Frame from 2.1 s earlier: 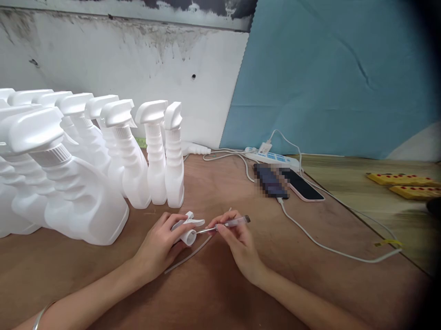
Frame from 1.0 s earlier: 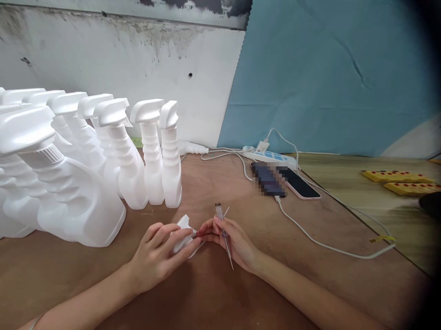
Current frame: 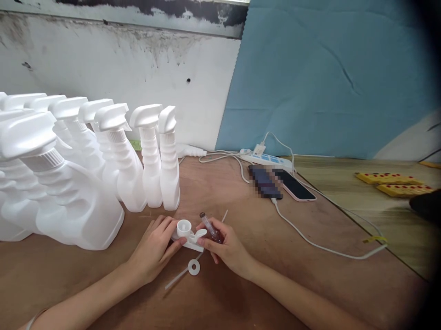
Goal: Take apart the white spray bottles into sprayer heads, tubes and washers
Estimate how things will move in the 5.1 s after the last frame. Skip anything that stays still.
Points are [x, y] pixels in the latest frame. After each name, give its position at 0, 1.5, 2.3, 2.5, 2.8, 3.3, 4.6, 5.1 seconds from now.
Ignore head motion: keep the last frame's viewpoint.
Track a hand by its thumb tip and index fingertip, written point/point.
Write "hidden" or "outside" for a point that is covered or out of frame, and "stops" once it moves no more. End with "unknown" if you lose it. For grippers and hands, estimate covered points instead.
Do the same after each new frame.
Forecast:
white trigger sprayer head: [187, 236] [243, 240] stops
clear-handled screwdriver: [210, 229] [265, 219] hidden hidden hidden hidden [298, 244] [298, 244]
thin translucent dip tube: [200, 255] [183, 214] [178, 213] stops
white plastic spray bottle: [170, 172] [170, 172] [172, 180] [195, 182] [193, 224] [183, 220] [200, 213] [210, 219]
white trigger sprayer head: [167, 119] [167, 119] [187, 118] [264, 119] [254, 136] [257, 135] [410, 84] [310, 151]
thin translucent dip tube: hidden hidden hidden hidden hidden hidden [287, 163] [316, 172]
left hand: [185, 237]/[184, 235] [170, 237]/[184, 237] [170, 236]/[183, 232] [165, 234]/[176, 225] [172, 249]/[170, 223] [164, 259]/[155, 223] [162, 212]/[177, 235] [166, 212]/[181, 233]
right hand: [197, 241]/[198, 232] [264, 221]/[263, 214] [176, 132]/[178, 136] [228, 125]/[229, 130] [235, 133]/[230, 146] [233, 132]/[232, 146] [383, 75]/[352, 127] unknown

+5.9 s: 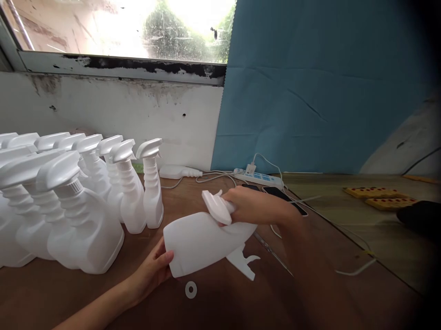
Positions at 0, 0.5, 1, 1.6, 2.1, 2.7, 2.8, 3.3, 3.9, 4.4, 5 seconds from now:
white plastic spray bottle: [205, 241] [197, 237] [177, 171] [183, 180] [178, 184] stops
white trigger sprayer head: [217, 207] [195, 207] [182, 164] [173, 183] [179, 187] [175, 249] [173, 247] [167, 251] [163, 257] [164, 257] [163, 262]
thin translucent dip tube: [303, 200] [265, 203] hidden hidden hidden [263, 274] [267, 272] [252, 255] [248, 247] [249, 251] [245, 261]
left hand: [174, 249]/[181, 230] [174, 245]/[179, 230] [181, 260]/[183, 255] [183, 268]/[181, 266] [183, 265]/[182, 260] [179, 261]/[187, 260] [177, 255]/[185, 263] [174, 253]/[180, 257] [177, 262]/[181, 253] [179, 264]/[182, 258] [173, 267]/[176, 270]
right hand: [224, 223]/[232, 225] [202, 220]/[202, 221] [184, 171]/[185, 166] [180, 182]/[172, 176] [186, 185]/[180, 181] [187, 267]/[184, 255] [190, 264]/[183, 252] [187, 260]/[183, 256] [189, 258]/[185, 267] [188, 260]/[185, 268] [187, 265]/[182, 279]

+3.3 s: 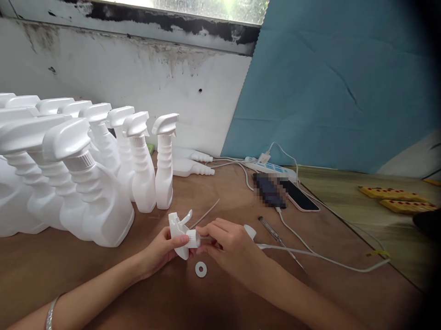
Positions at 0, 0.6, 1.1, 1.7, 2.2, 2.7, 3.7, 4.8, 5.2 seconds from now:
white trigger sprayer head: [181, 234] [177, 239] [178, 239] [177, 244] [185, 252] [187, 257] [181, 246] [185, 256] [185, 260]
thin translucent dip tube: [276, 247] [270, 238] [270, 242] [266, 252] [282, 254] [274, 250] [275, 254] [278, 249] [271, 240]
left hand: [190, 237]/[194, 241] [193, 245]/[194, 236] [194, 248]/[194, 241] [189, 250]/[189, 252] [199, 275]/[203, 258] [203, 285]/[206, 268] [198, 268]/[204, 258] [202, 284]/[207, 268] [201, 290]/[207, 272]
right hand: [201, 244]/[199, 240] [204, 243]/[199, 251] [203, 244]/[199, 251] [203, 250]/[197, 261] [217, 264]/[201, 261] [214, 260]/[214, 275] [208, 253]/[208, 262] [216, 257]/[215, 273] [213, 264]/[213, 273]

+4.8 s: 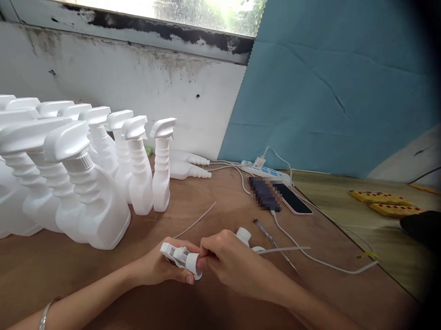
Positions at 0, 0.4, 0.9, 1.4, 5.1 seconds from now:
white trigger sprayer head: [181, 258] [180, 261] [176, 249] [175, 248] [186, 245]
thin translucent dip tube: [270, 250] [263, 241] [266, 234] [264, 240] [203, 217]
left hand: [196, 285]/[202, 269] [195, 291]/[201, 274] [193, 276]/[200, 259] [191, 275]/[196, 260] [192, 262]/[191, 240]
right hand: [210, 259]/[209, 275] [208, 266]/[208, 275] [201, 255]/[200, 262] [202, 252]/[198, 256] [248, 287]/[225, 275]

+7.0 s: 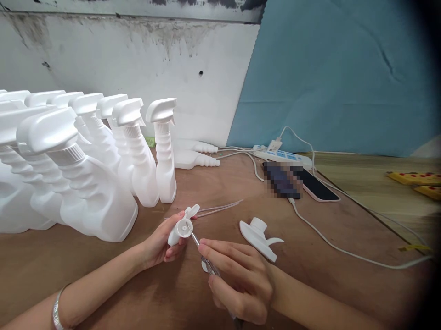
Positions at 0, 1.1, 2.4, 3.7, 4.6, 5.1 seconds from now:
clear-handled screwdriver: [212, 270] [239, 245] [228, 274] [241, 236] [230, 227] [230, 227]
white trigger sprayer head: [183, 226] [188, 236] [188, 230] [188, 234] [191, 237] [192, 231]
white ring washer: [185, 228] [191, 240] [190, 233] [190, 238] [195, 248] [205, 247]
left hand: [186, 211]/[199, 218] [194, 219]/[197, 230] [191, 213]/[198, 225] [192, 217]/[199, 227] [198, 226]/[197, 230] [202, 235]/[193, 223]
right hand: [218, 281]/[214, 290] [222, 251]/[227, 253] [218, 260]/[207, 267] [218, 237]/[224, 243] [211, 223]/[214, 234] [215, 219]/[208, 230]

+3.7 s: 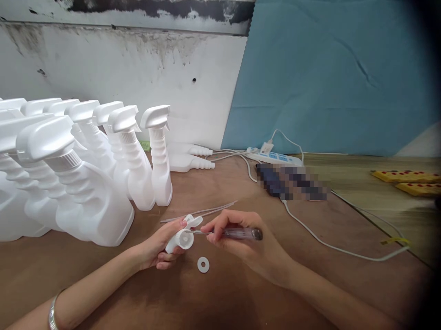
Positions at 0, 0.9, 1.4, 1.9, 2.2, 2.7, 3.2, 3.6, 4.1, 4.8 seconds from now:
clear-handled screwdriver: [231, 234] [221, 226] [222, 227] [223, 230] [255, 232] [216, 236] [264, 210] [270, 210] [243, 209] [226, 232]
white trigger sprayer head: [183, 236] [186, 238] [187, 232] [177, 222] [180, 222] [192, 231] [259, 214] [260, 216] [265, 219] [272, 222]
white ring washer: [186, 239] [191, 249] [200, 248] [216, 281] stops
left hand: [187, 219]/[195, 229] [193, 227]/[192, 231] [197, 235]/[188, 225] [181, 218]/[182, 217] [183, 221]/[184, 219] [194, 237]/[198, 228] [199, 248]/[204, 250] [198, 249]/[203, 254] [196, 252]/[204, 252] [194, 253]/[207, 245]
right hand: [210, 236]/[216, 241] [204, 223]/[208, 234] [210, 220]/[203, 230] [215, 218]/[202, 233] [229, 221]/[219, 238] [202, 247]/[209, 239] [266, 219]/[276, 218] [274, 217]/[281, 219] [249, 220]/[243, 219] [234, 239]/[226, 231]

